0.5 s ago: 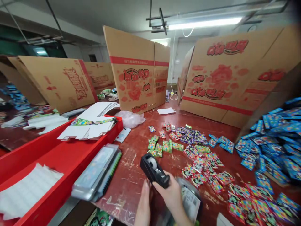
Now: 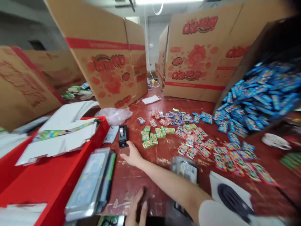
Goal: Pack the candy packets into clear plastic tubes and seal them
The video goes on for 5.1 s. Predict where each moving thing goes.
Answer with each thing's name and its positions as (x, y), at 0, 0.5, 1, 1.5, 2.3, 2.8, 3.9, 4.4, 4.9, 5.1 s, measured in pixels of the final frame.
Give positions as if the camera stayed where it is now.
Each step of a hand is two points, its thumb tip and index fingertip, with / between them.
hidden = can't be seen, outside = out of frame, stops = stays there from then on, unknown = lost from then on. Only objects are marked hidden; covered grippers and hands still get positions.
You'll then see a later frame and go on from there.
stack of printed plastic packages: (184, 179) (188, 192) (201, 194) (198, 193) (193, 197) stops
green and black printed plastic package: hidden hidden hidden hidden (190, 182) (188, 188) (145, 183) (166, 195) (181, 198) (185, 198)
green candy packets: hidden hidden hidden hidden hidden hidden (155, 138) (185, 154) (192, 169) (197, 177)
left hand: (148, 204)/(147, 192) (194, 205)/(181, 176) (196, 198)/(195, 189) (199, 201)/(191, 187) (193, 151)/(188, 154) (174, 169)/(173, 169) (140, 165)/(141, 175) (161, 175)/(160, 185) (175, 184)/(176, 186) (176, 183)/(178, 187)
right hand: (124, 157)/(128, 145) (182, 168)/(185, 166) (211, 183)/(206, 176) (224, 185)/(221, 194) (197, 203)/(206, 215) (193, 179)/(181, 171) (156, 146)/(153, 134) (186, 161)/(182, 148) (190, 169)/(187, 162) (190, 166)/(189, 169)

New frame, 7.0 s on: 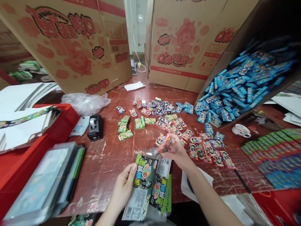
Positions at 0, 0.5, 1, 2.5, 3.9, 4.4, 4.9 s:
green and black printed plastic package: (142, 187) (139, 193) (143, 198) (141, 166) hidden hidden (169, 178)
red candy packets: (165, 144) (169, 146) (157, 150) hidden hidden hidden hidden
left hand: (138, 167)/(143, 167) (136, 170)/(141, 169) (142, 174)/(147, 176) (138, 151)/(142, 157) unknown
right hand: (164, 154)/(168, 136) (167, 151)/(169, 148) (160, 147)/(160, 138) (157, 139)/(158, 123) (186, 128)/(185, 125) (195, 110)/(197, 108) (184, 138)/(179, 132)

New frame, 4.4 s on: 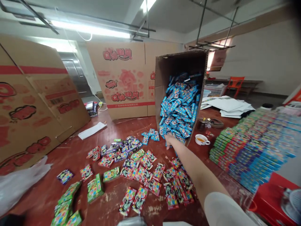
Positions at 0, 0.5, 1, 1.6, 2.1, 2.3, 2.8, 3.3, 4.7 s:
blue candy packets: hidden (131, 206) outside outside outside hidden hidden hidden hidden
left hand: (101, 185)/(110, 181) outside outside unknown
right hand: (161, 139)/(162, 136) (143, 204)/(138, 192) outside outside outside unknown

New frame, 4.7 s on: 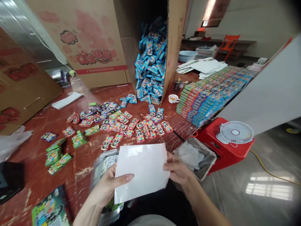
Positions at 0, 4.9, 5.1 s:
right hand: (164, 171)/(155, 151) outside outside

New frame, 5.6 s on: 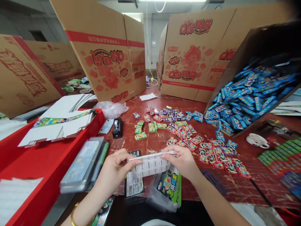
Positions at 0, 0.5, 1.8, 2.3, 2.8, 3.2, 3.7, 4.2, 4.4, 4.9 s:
dark round slotted weight: (214, 182) (214, 182) (214, 182) (214, 182) (214, 182) (214, 182) (214, 182) (214, 182) (214, 182) (219, 176)
sheet of oval stickers: (150, 165) (158, 166) (160, 164) (161, 164) (162, 158) (161, 160) (198, 165) (220, 184) (217, 181) (205, 170)
left hand: (140, 162)/(138, 165) (152, 157)/(152, 156) (146, 153)/(147, 154) (148, 152)/(148, 155) (152, 152)/(152, 151) (151, 151)/(151, 152) (182, 156)/(184, 164) (202, 173)/(199, 183) (200, 171)/(199, 180) (191, 161)/(189, 165)
right hand: (161, 156)/(161, 153) (165, 154)/(165, 154) (170, 151)/(172, 153) (169, 150)/(170, 153) (171, 151)/(173, 152) (171, 147)/(172, 154) (199, 156)/(199, 161) (223, 182)/(224, 187) (220, 180)/(221, 185) (222, 182)/(223, 169)

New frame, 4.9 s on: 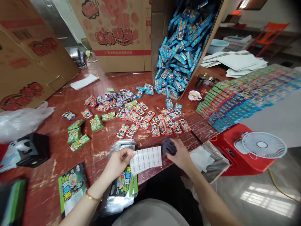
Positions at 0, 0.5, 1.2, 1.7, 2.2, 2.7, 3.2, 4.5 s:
green and black printed plastic package: (74, 190) (74, 190) (74, 190) (74, 190) (74, 190) (74, 194) (107, 223) (110, 200)
dark round slotted weight: (168, 147) (164, 159) (166, 162) (166, 162) (166, 162) (166, 162) (166, 162) hidden
sheet of oval stickers: (146, 159) (160, 158) (161, 159) (162, 160) (144, 175) stops
left hand: (137, 153)/(137, 157) (155, 146)/(156, 149) (152, 147)/(154, 147) (152, 147)/(154, 148) (107, 174)/(93, 165) (81, 204)/(41, 204) (95, 188)/(98, 184) (89, 174)/(83, 167)
right hand: (170, 152)/(170, 140) (166, 168)/(163, 152) (176, 149)/(176, 150) (173, 147)/(171, 136) unknown

